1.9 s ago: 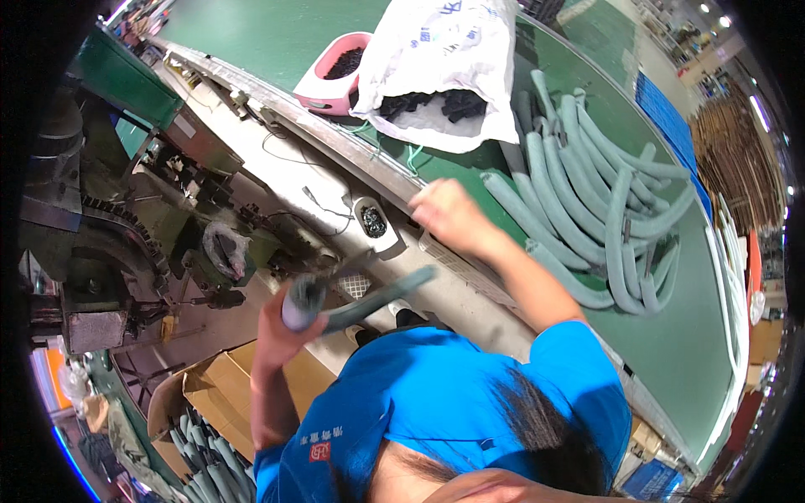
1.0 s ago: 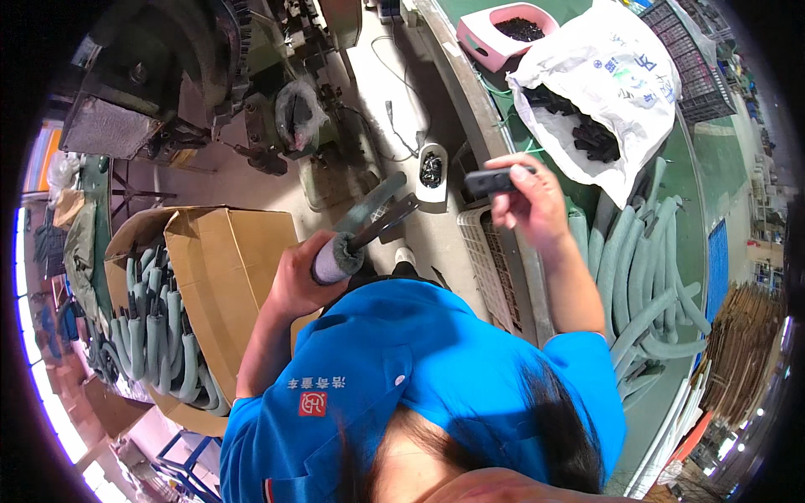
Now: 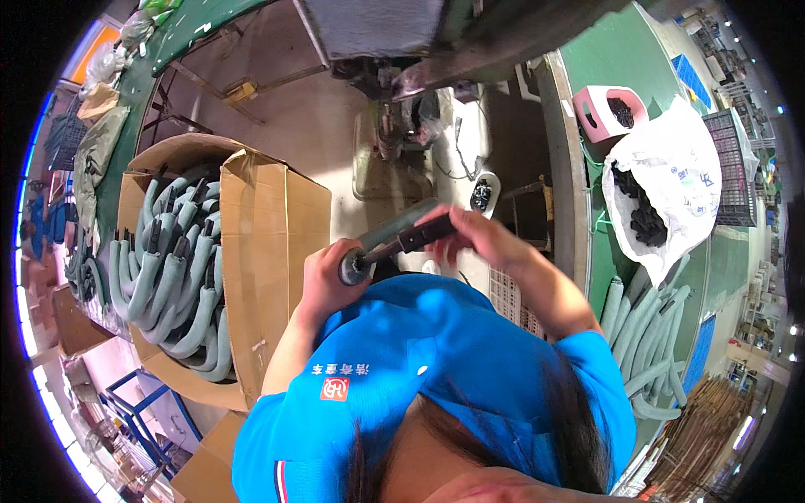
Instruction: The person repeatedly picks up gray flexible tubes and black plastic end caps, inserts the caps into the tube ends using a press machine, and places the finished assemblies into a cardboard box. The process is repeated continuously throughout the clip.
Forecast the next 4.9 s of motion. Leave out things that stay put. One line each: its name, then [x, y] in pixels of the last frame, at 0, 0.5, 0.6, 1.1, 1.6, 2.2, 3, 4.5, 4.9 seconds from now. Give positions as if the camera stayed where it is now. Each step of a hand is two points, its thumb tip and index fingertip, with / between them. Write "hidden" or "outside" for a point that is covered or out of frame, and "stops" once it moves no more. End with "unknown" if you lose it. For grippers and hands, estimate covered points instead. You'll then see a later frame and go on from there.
gray padded curved tube: [356, 259] [311, 240] [309, 237] [302, 221] [303, 230] [310, 227] [341, 144] [353, 146] [359, 138]
black plastic end cap: [428, 231] [372, 215] [370, 211] [367, 191] [371, 191] [377, 182] [401, 108] [408, 128] [421, 120]
left hand: [363, 271]/[359, 252] [315, 256]/[310, 238] [313, 252]/[308, 233] [309, 231]/[304, 213] [317, 234]/[311, 217] [322, 233]/[315, 214] [349, 153]/[344, 130] [349, 149]/[352, 119] [359, 138]/[366, 107]
right hand: [452, 208]/[425, 226] [429, 99]/[435, 89] [434, 102]/[440, 92] [438, 107]/[436, 105] [417, 109]/[412, 109] [413, 102]/[413, 105] [414, 65]/[406, 60] [423, 98]/[422, 94] [423, 120]/[430, 98]

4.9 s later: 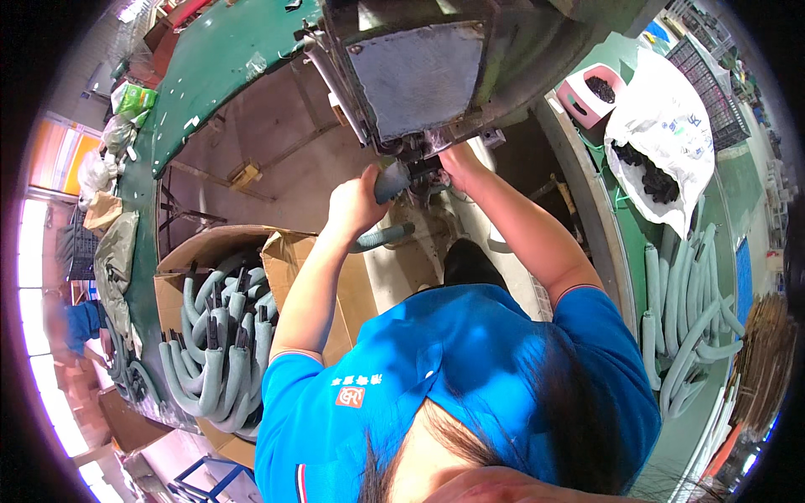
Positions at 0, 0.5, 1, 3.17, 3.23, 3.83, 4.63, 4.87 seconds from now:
gray padded curved tube: [382, 201] [374, 195] [351, 285] [531, 246] [530, 237] [538, 263] [501, 272] [504, 268]
black plastic end cap: [426, 166] [423, 156] [390, 243] hidden hidden hidden hidden hidden
left hand: [382, 201]/[378, 171] [377, 194]/[368, 162] [355, 287]/[350, 267] [413, 258]/[400, 250] [448, 243]/[427, 226] [541, 267]/[542, 201] [512, 278]/[492, 228] [516, 284]/[503, 240]
right hand: [426, 164]/[423, 142] [422, 122]/[416, 127] [418, 158]/[419, 163] [535, 278]/[534, 273] [526, 290]/[524, 284] [616, 189]/[616, 192] [636, 179]/[638, 180] [624, 181]/[627, 181]

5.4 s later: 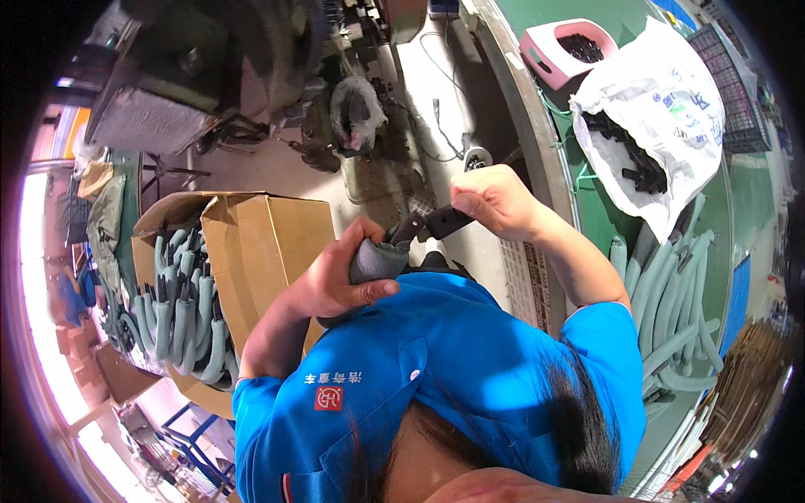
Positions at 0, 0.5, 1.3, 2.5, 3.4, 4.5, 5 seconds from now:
gray padded curved tube: [370, 270] [361, 295] [257, 218] [250, 207] [244, 207] [203, 281] [180, 292]
black plastic end cap: hidden hidden hidden [291, 213] hidden [258, 161] [274, 193]
black plastic end cap: [450, 220] [409, 248] [315, 139] [327, 129] [313, 172] [315, 307] [258, 319]
left hand: [396, 288]/[379, 246] [392, 322]/[380, 286] [300, 185]/[295, 169] [288, 180]/[300, 140] [252, 216]/[248, 197] [272, 288]/[261, 294] [220, 291]/[202, 302]
right hand: [450, 202]/[469, 204] [404, 221]/[430, 221] [328, 88]/[321, 88] [335, 100]/[335, 90] [321, 144]/[337, 161] [320, 295]/[334, 298] [352, 235]/[359, 259]

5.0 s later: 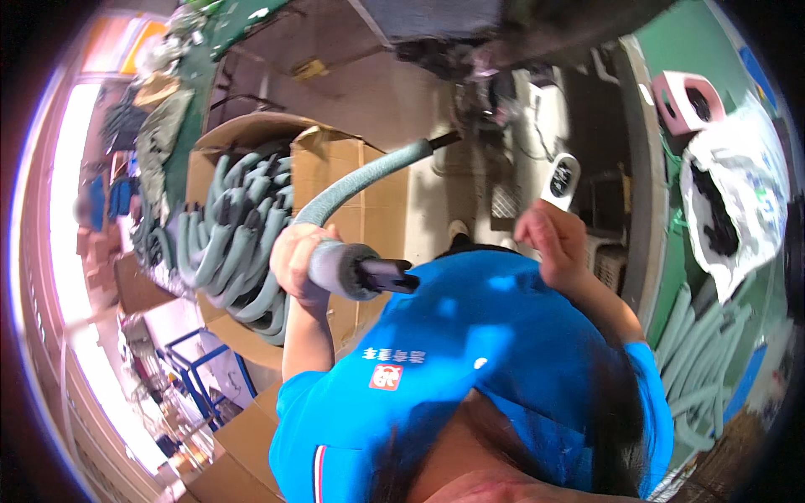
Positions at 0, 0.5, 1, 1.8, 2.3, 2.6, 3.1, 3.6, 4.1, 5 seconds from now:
gray padded curved tube: [312, 220] [182, 267] [211, 206] stops
gray padded curved tube: hidden hidden hidden [673, 383] [687, 358] [608, 231] [423, 236] [369, 246] [376, 232] [467, 204]
black plastic end cap: [387, 275] [214, 173] hidden hidden [237, 135] stops
left hand: [332, 230]/[312, 239] [210, 224]/[195, 210] [354, 192]/[358, 169] [518, 261]/[529, 243] [616, 168]/[615, 167] [539, 210]/[538, 185] [423, 242]/[407, 219] [386, 260]/[374, 245] [392, 248]/[379, 231] [446, 232]/[428, 208]
right hand: [535, 215]/[523, 240] [548, 203]/[541, 231] [637, 280]/[636, 284] [673, 364]/[674, 371] [668, 398]/[678, 363] [633, 286]/[629, 289] [548, 139]/[542, 125] [463, 77]/[462, 67] [453, 85]/[448, 79] [715, 218]/[725, 222]

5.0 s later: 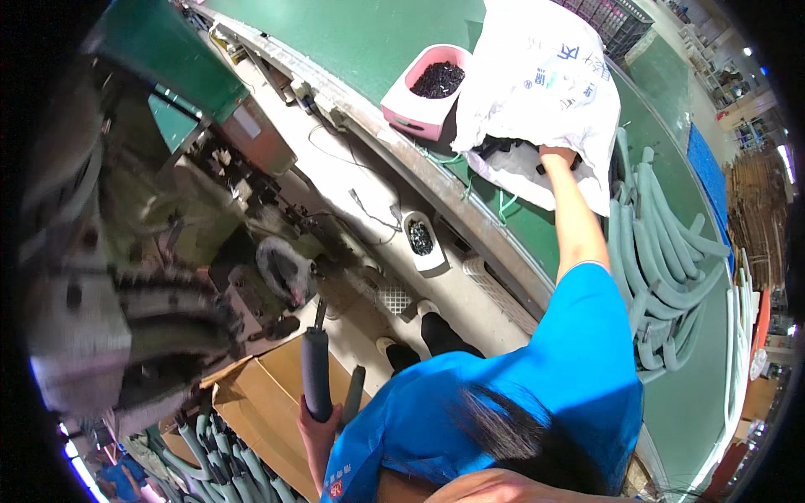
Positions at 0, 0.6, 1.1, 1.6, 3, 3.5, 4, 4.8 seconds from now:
gray padded curved tube: [320, 396] [353, 375] [373, 373] [370, 375] [331, 406] [304, 430] [267, 415] [249, 369]
black plastic end cap: hidden hidden hidden hidden [387, 358] [344, 409] [316, 362] [275, 301]
left hand: [338, 406]/[316, 399] [370, 385]/[347, 375] [388, 382]/[368, 366] [387, 385]/[363, 369] [351, 411]/[328, 397] [331, 436]/[316, 426] [294, 411]/[279, 396] [259, 365]/[251, 344]
right hand: [544, 140]/[556, 130] [544, 118]/[551, 106] [528, 144]/[537, 130] [522, 122]/[528, 107] [391, 344]/[377, 344] [338, 397]/[337, 397] [297, 343]/[326, 340] [268, 278]/[263, 251]

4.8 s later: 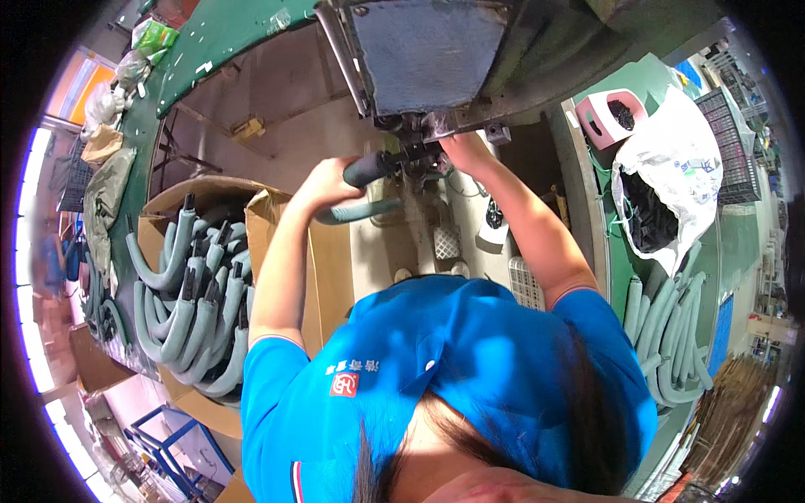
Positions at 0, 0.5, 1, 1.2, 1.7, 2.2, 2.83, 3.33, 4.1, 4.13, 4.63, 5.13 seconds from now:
gray padded curved tube: [342, 189] [349, 175] [348, 165] [335, 220] [341, 255] [466, 276] [564, 274] [547, 293] [489, 279] [490, 279] [503, 304] [481, 325]
black plastic end cap: [425, 150] [427, 146] [431, 138] [444, 225] [472, 305] [332, 192] hidden hidden hidden hidden hidden hidden
black plastic end cap: hidden hidden hidden hidden hidden hidden hidden hidden hidden hidden [589, 251] [564, 287]
left hand: [360, 190]/[363, 168] [361, 181]/[361, 151] [357, 178]/[357, 150] [351, 238]/[357, 212] [416, 291]/[421, 285] [373, 231]/[366, 210] [602, 278]/[586, 190] [593, 301]/[587, 251] [509, 285]/[505, 232] [506, 287]/[504, 233] [515, 334]/[522, 285] [500, 357]/[502, 300]
right hand: [432, 128]/[437, 108] [443, 125]/[449, 142] [443, 120]/[450, 126] [442, 187]/[441, 205] [475, 238]/[440, 268] [579, 246]/[586, 243] [510, 319]/[509, 303] [503, 316]/[502, 291] [625, 224]/[633, 222] [626, 223]/[634, 222] [598, 251]/[584, 239] [562, 295]/[547, 281]

